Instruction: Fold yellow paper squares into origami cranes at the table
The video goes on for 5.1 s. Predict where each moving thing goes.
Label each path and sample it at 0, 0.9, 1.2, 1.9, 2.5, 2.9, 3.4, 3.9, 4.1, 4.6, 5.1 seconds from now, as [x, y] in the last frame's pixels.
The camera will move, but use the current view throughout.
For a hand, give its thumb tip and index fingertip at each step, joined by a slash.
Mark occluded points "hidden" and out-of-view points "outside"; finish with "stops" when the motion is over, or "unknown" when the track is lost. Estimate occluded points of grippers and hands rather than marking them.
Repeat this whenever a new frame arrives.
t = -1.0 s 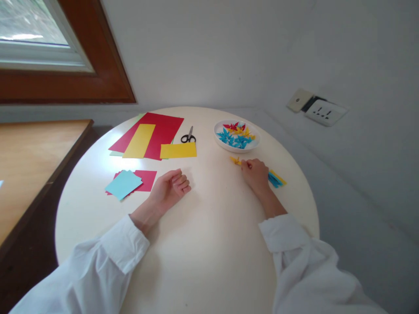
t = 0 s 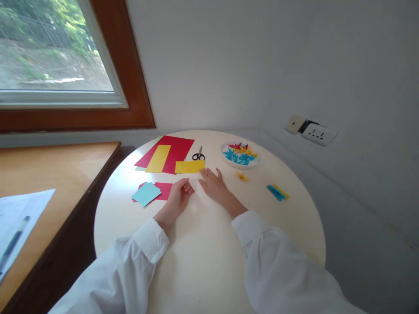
yellow paper sheet: [190, 167] [196, 183] [196, 185] [194, 184] [194, 186] [194, 187] [197, 189] [195, 190] [198, 193] [199, 196] [197, 198]
left hand: [190, 178]/[184, 187] [196, 198]/[200, 185] [196, 198]/[200, 186] [195, 193]/[198, 194] [195, 192]/[196, 196] [194, 193]/[195, 197] [195, 194]/[195, 200] [200, 202]/[203, 195] [207, 209]/[209, 200] [213, 216]/[213, 201] [212, 222]/[215, 204]
right hand: [201, 179]/[199, 171] [204, 198]/[202, 193] [206, 197]/[205, 191] [214, 189]/[209, 187] [213, 193]/[210, 195] [211, 192]/[209, 195] [211, 192]/[210, 194] [213, 193]/[213, 196] [217, 194]/[217, 197] [217, 195]/[218, 199] [217, 198]/[219, 203]

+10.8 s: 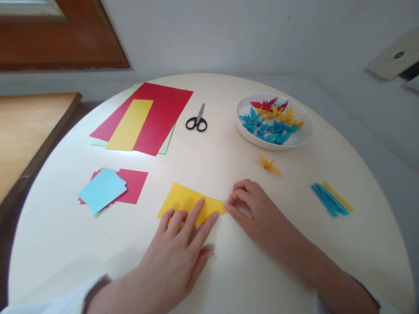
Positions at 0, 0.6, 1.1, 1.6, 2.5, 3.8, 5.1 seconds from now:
left hand: [210, 246]/[217, 215] [210, 246]/[217, 215] [209, 245]/[216, 215] [208, 245]/[216, 214] [207, 244]/[215, 213] [211, 244]/[217, 212] [207, 246]/[207, 213]
right hand: [230, 202]/[230, 210] [231, 201]/[229, 209] [229, 200]/[228, 209] [237, 192]/[235, 199] [240, 197]/[237, 202] [229, 203]/[230, 205] [231, 218]/[212, 205]

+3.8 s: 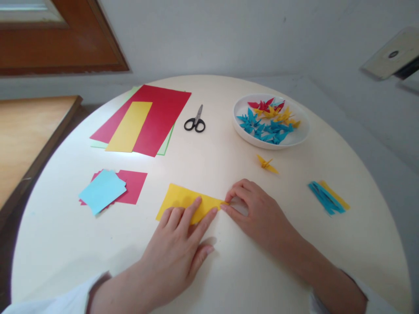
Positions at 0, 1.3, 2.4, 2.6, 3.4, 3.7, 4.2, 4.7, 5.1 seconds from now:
yellow paper sheet: [187, 201] [183, 201] [182, 202] [183, 201] [186, 199] [186, 192] [188, 189] stops
left hand: [209, 243]/[216, 211] [205, 244]/[205, 213] [199, 253]/[195, 232] [198, 251]/[196, 234] [196, 234]/[198, 220] [195, 218]/[195, 208] [195, 211]/[196, 207] [194, 210]/[198, 200] [196, 211]/[200, 202]
right hand: [227, 202]/[228, 204] [229, 217]/[211, 204] [207, 241]/[195, 217] [210, 237]/[197, 216] [216, 213]/[209, 202] [215, 215]/[207, 203] [210, 210]/[204, 204] stops

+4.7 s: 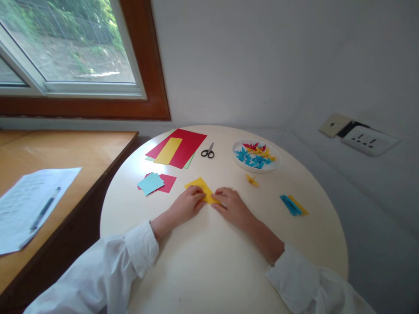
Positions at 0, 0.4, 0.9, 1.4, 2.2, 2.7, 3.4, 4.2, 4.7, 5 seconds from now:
yellow paper sheet: [202, 188] [202, 187] [202, 187] [202, 185] [208, 191] [209, 192] [207, 200] [207, 199] [206, 207] [209, 209]
left hand: [204, 201]/[207, 198] [205, 202]/[208, 199] [206, 201]/[208, 200] [204, 194]/[204, 198] [203, 179]/[203, 181] [204, 183]/[204, 189] [206, 188]/[204, 193] [207, 188]/[205, 195] [209, 192]/[209, 197] [210, 193]/[207, 199]
right hand: [213, 204]/[210, 198] [213, 203]/[210, 199] [213, 202]/[210, 195] [222, 184]/[218, 180] [216, 185]/[216, 189] [216, 186]/[217, 190] [218, 184]/[221, 188] [217, 185]/[219, 187] [211, 193]/[214, 194] [212, 190]/[216, 194]

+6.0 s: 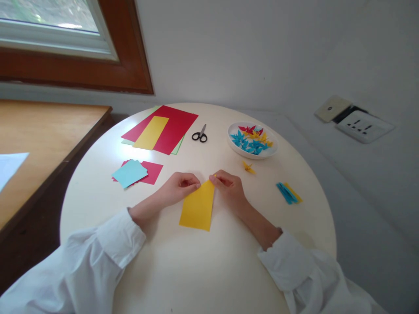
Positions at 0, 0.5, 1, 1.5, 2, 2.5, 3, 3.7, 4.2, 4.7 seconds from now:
yellow paper sheet: [199, 207] [196, 210] [204, 201] [210, 196] [213, 190] [212, 190] [212, 193] [208, 173] [209, 177] [206, 168]
left hand: [202, 186]/[199, 191] [204, 186]/[198, 192] [203, 185]/[196, 192] [203, 185]/[194, 192] [202, 182]/[193, 191] [200, 184]/[204, 170] [203, 188]/[209, 183] [193, 178]/[199, 170] [196, 179]/[201, 174] [198, 176]/[197, 178]
right hand: [210, 177]/[214, 186] [208, 179]/[213, 188] [216, 171]/[222, 183] [223, 167]/[226, 179] [230, 163]/[232, 177] [229, 164]/[232, 177] [226, 165]/[231, 178] [215, 177]/[215, 161] [213, 179]/[213, 172] [211, 178]/[211, 177]

